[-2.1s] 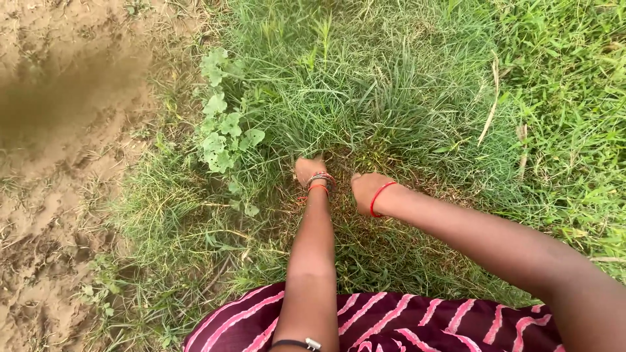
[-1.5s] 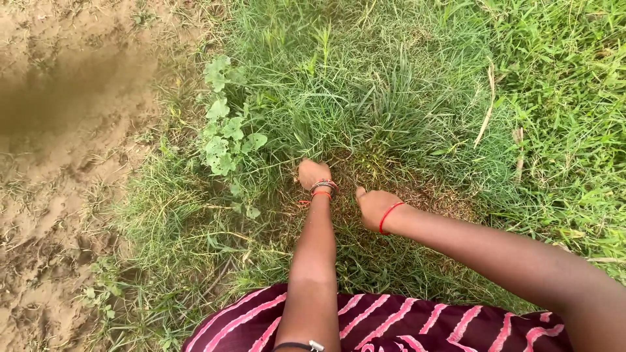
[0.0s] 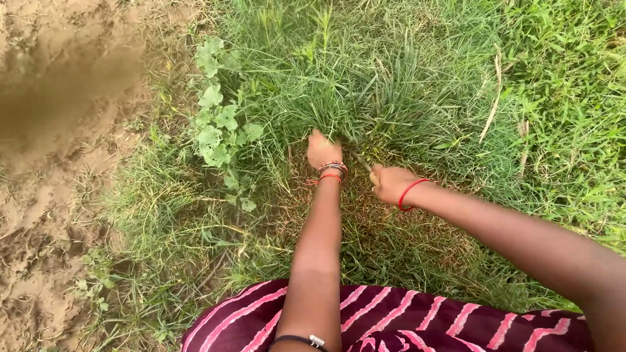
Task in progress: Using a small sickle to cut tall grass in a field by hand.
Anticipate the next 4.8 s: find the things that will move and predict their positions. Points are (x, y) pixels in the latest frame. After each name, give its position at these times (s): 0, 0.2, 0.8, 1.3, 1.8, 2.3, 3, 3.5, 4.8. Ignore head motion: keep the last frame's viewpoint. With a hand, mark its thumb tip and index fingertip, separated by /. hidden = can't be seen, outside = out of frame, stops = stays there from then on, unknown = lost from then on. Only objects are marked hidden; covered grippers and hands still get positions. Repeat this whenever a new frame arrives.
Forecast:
small curved sickle with wooden handle: (360, 159) (360, 158) (373, 170) (354, 161) (382, 176) (357, 151) (349, 166) (365, 223) (329, 180)
bunch of long green grass: (323, 110) (324, 109) (318, 122) (317, 123) (267, 160) (291, 140) (308, 126) (288, 134) (289, 139)
left hand: (339, 139)/(316, 132) (332, 140)/(321, 134) (331, 145)/(322, 149) (328, 147)/(318, 151) (300, 166)/(294, 173) (316, 154)/(305, 162) (325, 147)/(314, 155) (305, 156)/(297, 159) (311, 157)/(298, 164)
right hand: (377, 189)/(379, 179) (373, 187)/(376, 174) (396, 207)/(398, 195) (366, 189)/(370, 177) (414, 214)/(417, 206) (383, 181)/(383, 171) (368, 197)/(368, 183) (398, 250)/(401, 240) (350, 197)/(345, 170)

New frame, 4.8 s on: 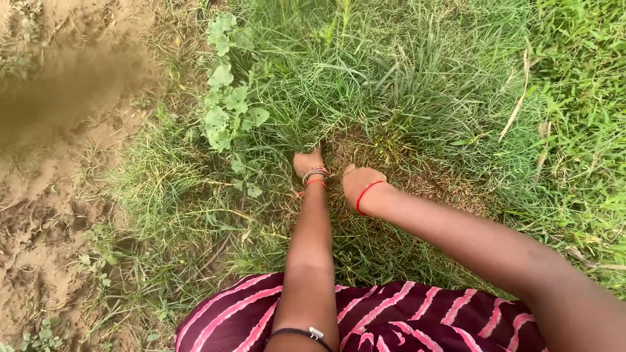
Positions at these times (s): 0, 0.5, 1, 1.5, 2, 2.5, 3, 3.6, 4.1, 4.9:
small curved sickle with wooden handle: (338, 173) (337, 174) (361, 195) (366, 157) (403, 152) (418, 158) (424, 162) (420, 159) (365, 158) (337, 204)
bunch of long green grass: (298, 127) (297, 126) (276, 129) (285, 141) (297, 132) (327, 7) (156, 154) hidden hidden hidden
small tuft of grass: hidden hidden hidden hidden hidden hidden hidden hidden (294, 167) (293, 153)
left hand: (319, 147)/(306, 153) (315, 153)/(305, 154) (294, 153)/(288, 156) (311, 148)/(299, 169) (316, 160)/(310, 163) (349, 45)/(340, 39) (178, 165)/(164, 151) (309, 146)/(303, 163) (322, 172)/(300, 184) (303, 166)/(303, 173)
right hand: (358, 191)/(355, 164) (358, 197)/(352, 165) (403, 222)/(391, 201) (407, 196)/(390, 162) (453, 191)/(435, 157) (461, 190)/(445, 162) (472, 189)/(460, 168) (464, 181)/(460, 168) (414, 196)/(395, 164) (360, 225)/(356, 210)

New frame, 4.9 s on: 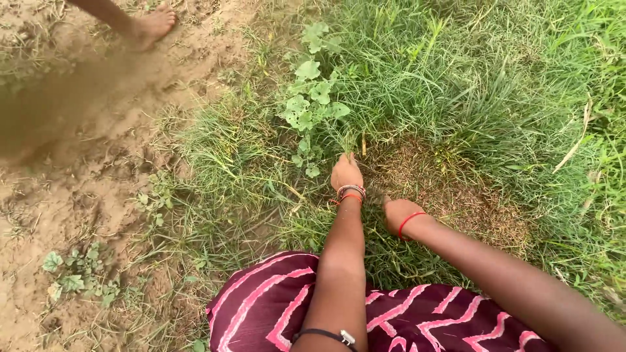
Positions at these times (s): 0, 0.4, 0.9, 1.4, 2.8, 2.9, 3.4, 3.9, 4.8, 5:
small curved sickle with wooden handle: (377, 194) (410, 220) (448, 182) (445, 160) (399, 153) (402, 154) (440, 173) (439, 150) (421, 170) (438, 142)
small tuft of grass: (345, 142) (356, 139) (307, 62) hidden hidden hidden hidden hidden hidden hidden
handful of thin grass: hidden hidden hidden hidden (366, 129) (366, 128) (341, 140) (371, 131) (350, 140) (351, 141)
left hand: (351, 155)/(349, 162) (343, 133)/(355, 140) (306, 78)/(312, 79) (342, 145)/(339, 146) (374, 142)/(365, 144) (375, 143)/(365, 146) (344, 148)/(343, 158) (390, 132)/(369, 140) (352, 149)/(346, 154) (355, 152)/(340, 157)
right hand: (395, 216)/(392, 204) (438, 249)/(434, 227) (477, 215)/(479, 193) (476, 199)/(467, 168) (418, 183)/(409, 161) (421, 189)/(412, 165) (471, 214)/(459, 184) (462, 192)/(456, 163) (452, 204)/(441, 178) (465, 190)/(454, 160)

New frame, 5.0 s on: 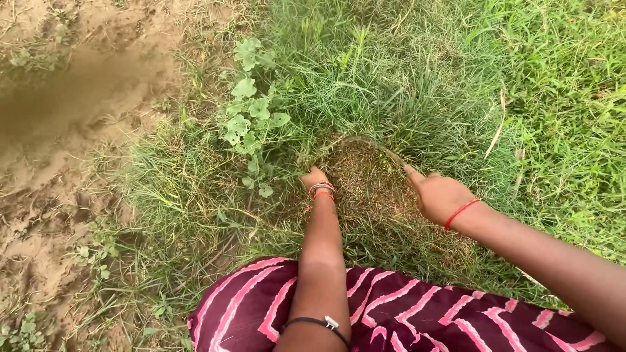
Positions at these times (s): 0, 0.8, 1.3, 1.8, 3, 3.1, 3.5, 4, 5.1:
small curved sickle with wooden handle: (387, 153) (351, 162) (368, 188) (366, 140) (361, 193) (363, 168) (340, 151) (339, 180) (336, 170)
handful of thin grass: (307, 157) (316, 145) (301, 156) (294, 165) (279, 176) (282, 180) (295, 160) stops
left hand: (313, 167)/(299, 175) (330, 154)/(309, 155) (316, 170)/(313, 170) (301, 172)/(296, 184) (289, 181)/(290, 188) (290, 185)/(291, 193) (304, 157)/(306, 178) (309, 170)/(300, 170) (316, 160)/(300, 170)
right hand: (420, 196)/(405, 168) (378, 191)/(361, 167) (405, 224)/(384, 196) (406, 183)/(384, 154) (406, 216)/(384, 190) (404, 203)/(382, 176) (368, 182)/(353, 157) (366, 204)/(351, 182) (365, 190)/(348, 173)

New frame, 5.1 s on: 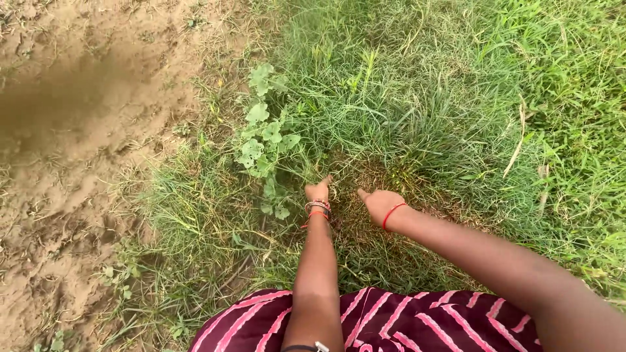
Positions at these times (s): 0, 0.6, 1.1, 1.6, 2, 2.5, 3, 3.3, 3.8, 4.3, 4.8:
small curved sickle with wooden handle: (348, 186) (365, 211) (391, 168) (385, 178) (405, 168) (406, 159) (420, 149) (430, 126) (420, 140) (418, 147) (471, 94)
handful of thin grass: (311, 172) (326, 162) (304, 128) hidden hidden hidden hidden hidden hidden hidden hidden
small clump of mud: hidden hidden hidden hidden hidden (356, 123) (404, 134) (386, 134) (319, 126) hidden hidden
left hand: (329, 176)/(314, 185) (345, 172)/(337, 181) (305, 117)/(293, 123) (237, 169)/(260, 181) (303, 130)/(304, 129) (343, 121)/(350, 122) (393, 126)/(400, 126) (382, 127)/(383, 125) (315, 131)/(317, 128) (327, 135)/(320, 130) (343, 129)/(346, 126)
right hand: (379, 206)/(361, 188) (407, 240)/(386, 213) (422, 207)/(415, 178) (422, 215)/(412, 188) (443, 211)/(434, 188) (439, 210)/(432, 179) (444, 199)/(440, 169) (455, 186)/(456, 158) (448, 193)/(447, 167) (448, 197)/(445, 171) (496, 166)/(505, 133)

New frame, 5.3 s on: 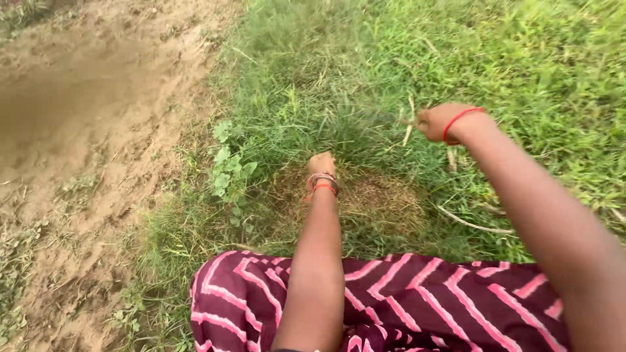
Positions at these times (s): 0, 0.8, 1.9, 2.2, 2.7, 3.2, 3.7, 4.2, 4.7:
small curved sickle with wooden handle: (393, 118) (404, 197) (375, 215) (373, 217) (367, 208) (371, 228) (363, 206) (360, 208) (358, 214)
tuft of short grass: hidden hidden (353, 180) (354, 186) (351, 179) (347, 181) (320, 188) (341, 180) (331, 182)
left hand: (328, 156)/(331, 159) (353, 193)/(350, 192) (359, 192)/(355, 186) (359, 189)/(354, 187) (357, 184)/(342, 175) (352, 182)/(346, 183) (323, 183)/(316, 187) (344, 187)/(336, 180) (334, 177)/(331, 183)
right hand: (423, 135)/(421, 128) (421, 221)/(425, 221) (377, 244)/(384, 240) (378, 245)/(385, 243) (368, 225)/(373, 221) (373, 252)/(383, 248) (367, 234)/(374, 230) (364, 229)/(373, 223) (366, 247)/(376, 240)

